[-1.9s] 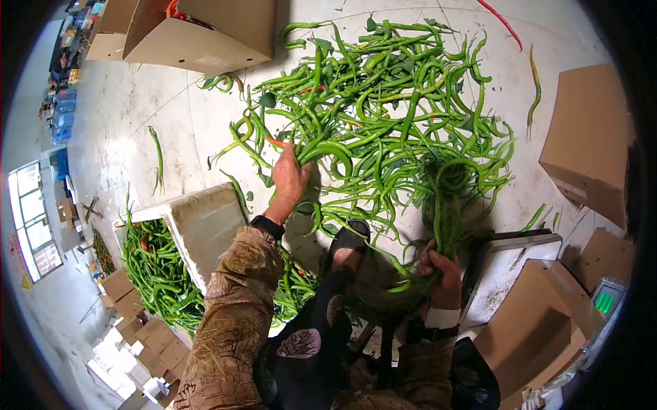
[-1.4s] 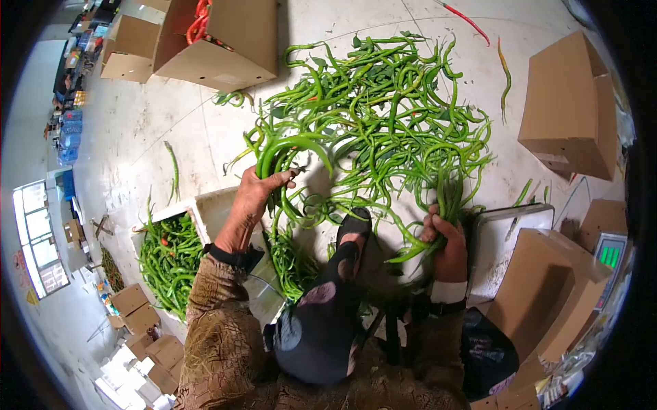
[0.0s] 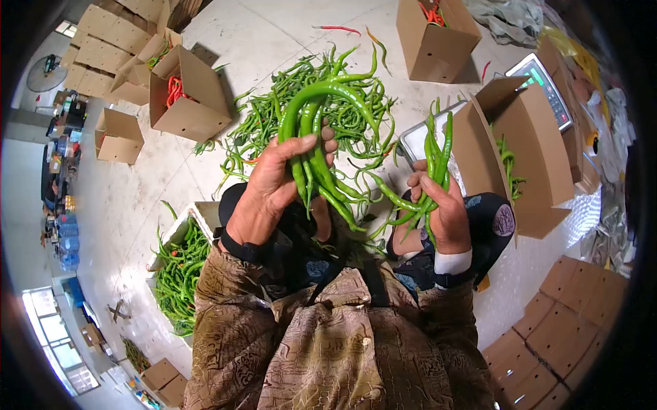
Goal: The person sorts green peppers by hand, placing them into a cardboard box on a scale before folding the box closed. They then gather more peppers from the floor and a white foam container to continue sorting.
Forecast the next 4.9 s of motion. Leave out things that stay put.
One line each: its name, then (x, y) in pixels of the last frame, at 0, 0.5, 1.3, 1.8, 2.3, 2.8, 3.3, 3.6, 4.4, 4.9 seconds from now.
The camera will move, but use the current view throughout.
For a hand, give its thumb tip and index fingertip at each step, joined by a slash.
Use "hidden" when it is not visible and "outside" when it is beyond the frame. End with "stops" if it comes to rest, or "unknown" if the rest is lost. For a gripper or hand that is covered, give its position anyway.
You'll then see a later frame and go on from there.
bunch of curved green peppers: (311, 133) (382, 161) (314, 147) (304, 144) (305, 137) (339, 151) (345, 152) (318, 143) (346, 155) (330, 152)
few slender green peppers: hidden hidden hidden hidden hidden hidden hidden (399, 200) (398, 161) (411, 160)
left hand: (312, 137)/(322, 122) (389, 192)/(381, 163) (318, 160)/(319, 145) (309, 154)/(310, 148) (311, 151)/(310, 138) (354, 178)/(351, 160) (357, 174)/(349, 158) (337, 164)/(331, 151) (362, 182)/(358, 164) (339, 168)/(341, 152)
right hand: (427, 176)/(417, 164) (405, 172)/(386, 156) (433, 182)/(429, 177) (382, 199)/(380, 195) (402, 157)/(404, 161) (350, 168)/(359, 169) (361, 168)/(367, 166) (385, 202)/(390, 199) (399, 151)/(385, 142) (417, 152)/(403, 140)

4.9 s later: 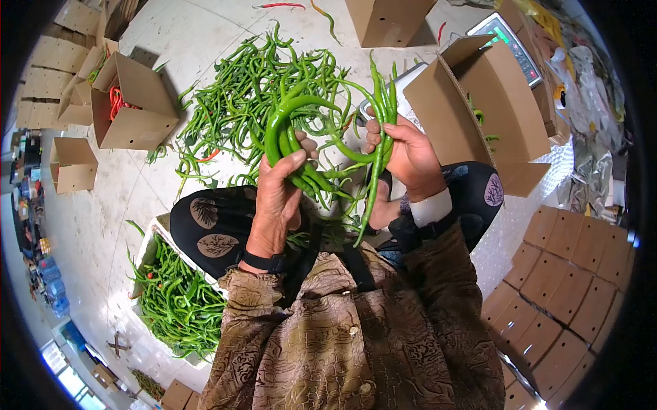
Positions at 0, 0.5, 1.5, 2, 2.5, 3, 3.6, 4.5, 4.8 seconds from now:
bunch of curved green peppers: (287, 138) (283, 139) (310, 147) (322, 151) (310, 155) (309, 154) (337, 160) (341, 158) (343, 151)
few slender green peppers: (382, 133) (435, 123) hidden hidden hidden hidden hidden hidden hidden
left hand: (301, 155)/(300, 135) (285, 158)/(291, 133) (322, 170)/(325, 136) (322, 178)/(332, 146) (324, 167)/(327, 153) (317, 156)/(319, 139) (308, 155)/(327, 134) (327, 158)/(326, 144) (333, 160)/(334, 147)
right hand: (388, 124)/(369, 112) (453, 122)/(427, 100) (351, 169)/(359, 137) (332, 156)/(324, 151) (419, 133)/(411, 137) (402, 163)/(400, 168) (333, 170)/(339, 156) (343, 170)/(343, 153) (337, 179)/(337, 165)

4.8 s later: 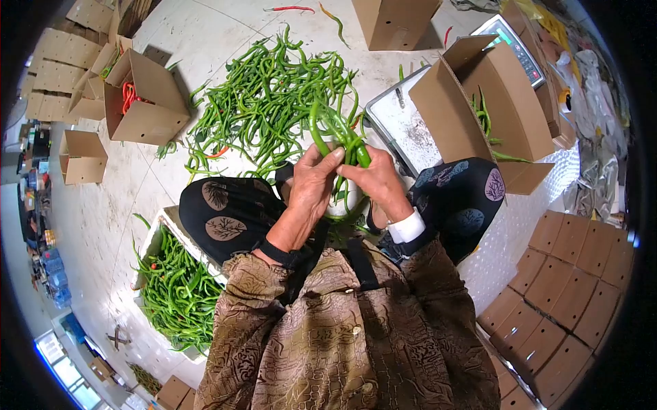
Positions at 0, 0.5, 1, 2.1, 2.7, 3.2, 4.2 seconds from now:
bunch of curved green peppers: (347, 143) (407, 154) (396, 156) (399, 160) (480, 133) (565, 115) hidden
left hand: (337, 151)/(338, 140) (350, 179)/(339, 152) (385, 175)/(380, 148) (371, 164)/(385, 161) (360, 196)/(358, 183) (350, 208)/(352, 191) (255, 174)/(256, 173)
right hand: (341, 170)/(341, 157) (395, 150)/(392, 138) (399, 157)/(391, 149) (393, 162)/(391, 152) (481, 134)/(468, 125) (557, 109)/(552, 98) (309, 158)/(307, 162)

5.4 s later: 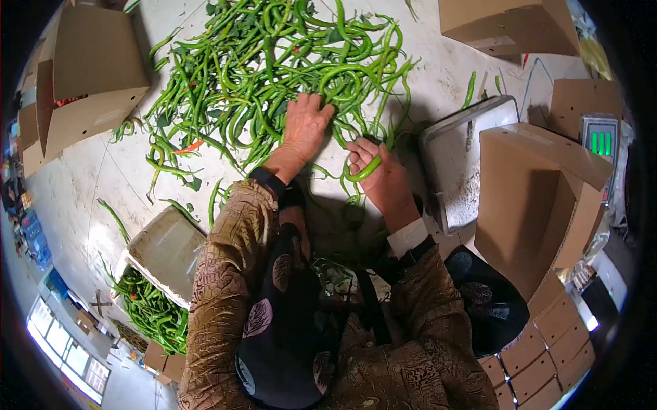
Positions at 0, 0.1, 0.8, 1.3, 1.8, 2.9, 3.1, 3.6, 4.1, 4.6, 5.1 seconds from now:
bunch of long green peppers: (370, 167) (376, 168) (384, 167) (386, 162) (388, 159) (390, 160) (360, 168) (365, 157) (363, 153) (368, 153) (351, 150)
left hand: (321, 121)/(329, 110) (324, 119)/(329, 109) (284, 120)/(298, 112) (318, 123)/(320, 109) (339, 109)/(335, 109) (292, 142)/(292, 125) (267, 110)/(262, 89) (245, 109)/(243, 93) (326, 167)/(327, 154) (256, 93)/(257, 80) (327, 155)/(321, 135)
right hand: (384, 143)/(358, 140) (390, 144)/(365, 138) (375, 153)/(362, 151) (374, 158)/(366, 157) (378, 151)/(368, 147) (376, 163)/(374, 164) (350, 172)/(346, 171) (352, 160)/(344, 156) (351, 159)/(347, 152) (353, 164)/(353, 160) (331, 179)/(333, 159)

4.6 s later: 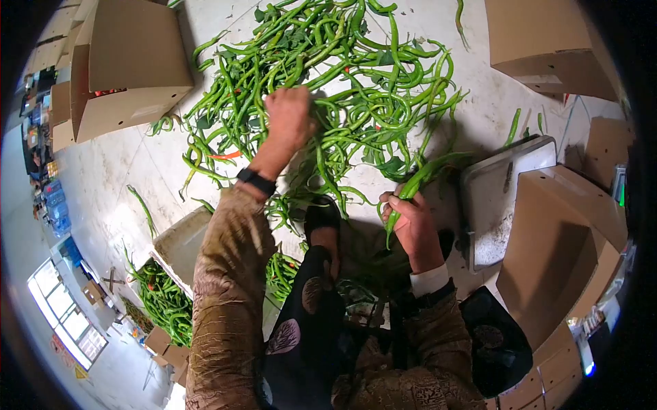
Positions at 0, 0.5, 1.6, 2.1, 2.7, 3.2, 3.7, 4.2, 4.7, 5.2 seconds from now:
bunch of long green peppers: (411, 190) (395, 186) (455, 197) (456, 191) (435, 198) (392, 210) (424, 203) (416, 207) (404, 221) (370, 232)
left hand: (303, 111)/(305, 98) (371, 191)/(367, 168) (406, 105)/(401, 95) (434, 187)/(436, 179) (380, 175)/(392, 166) (427, 99)/(434, 87) (404, 185)/(405, 173) (381, 206)/(384, 194) (440, 148)/(432, 134) (396, 109)/(401, 95)
right hand: (395, 199)/(395, 195) (372, 214)/(376, 192) (441, 207)/(445, 186) (448, 192)/(443, 176) (423, 210)/(414, 190) (383, 238)/(376, 218) (426, 203)/(413, 189) (410, 224)/(399, 203) (401, 250)/(391, 231) (377, 263)/(371, 241)

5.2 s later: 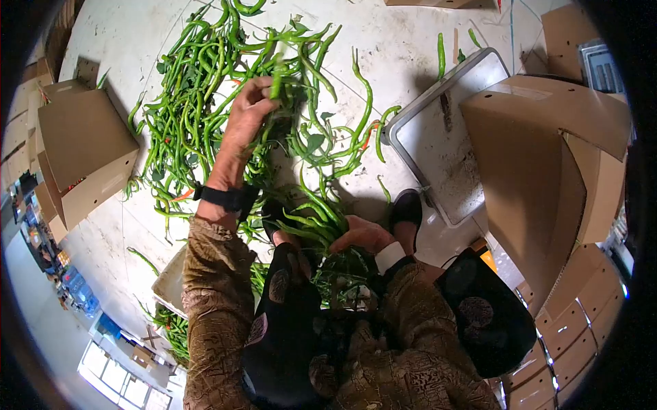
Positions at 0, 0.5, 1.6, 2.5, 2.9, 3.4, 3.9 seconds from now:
bunch of long green peppers: (320, 220) (320, 231) (360, 381) (400, 407) (394, 393) (386, 372) (359, 372)
single long green pepper: hidden (363, 101) outside (328, 403) hidden hidden hidden
left hand: (276, 101)/(278, 85) (362, 121)/(356, 106) outside outside/(354, 386) (398, 398)/(390, 374) (378, 381)/(377, 362) (361, 403)/(340, 382)
right hand: (334, 249)/(328, 229) (326, 256)/(324, 234) (346, 400)/(328, 361) outside (405, 407)/(402, 388) (402, 376)/(397, 358) (388, 359)/(404, 335)

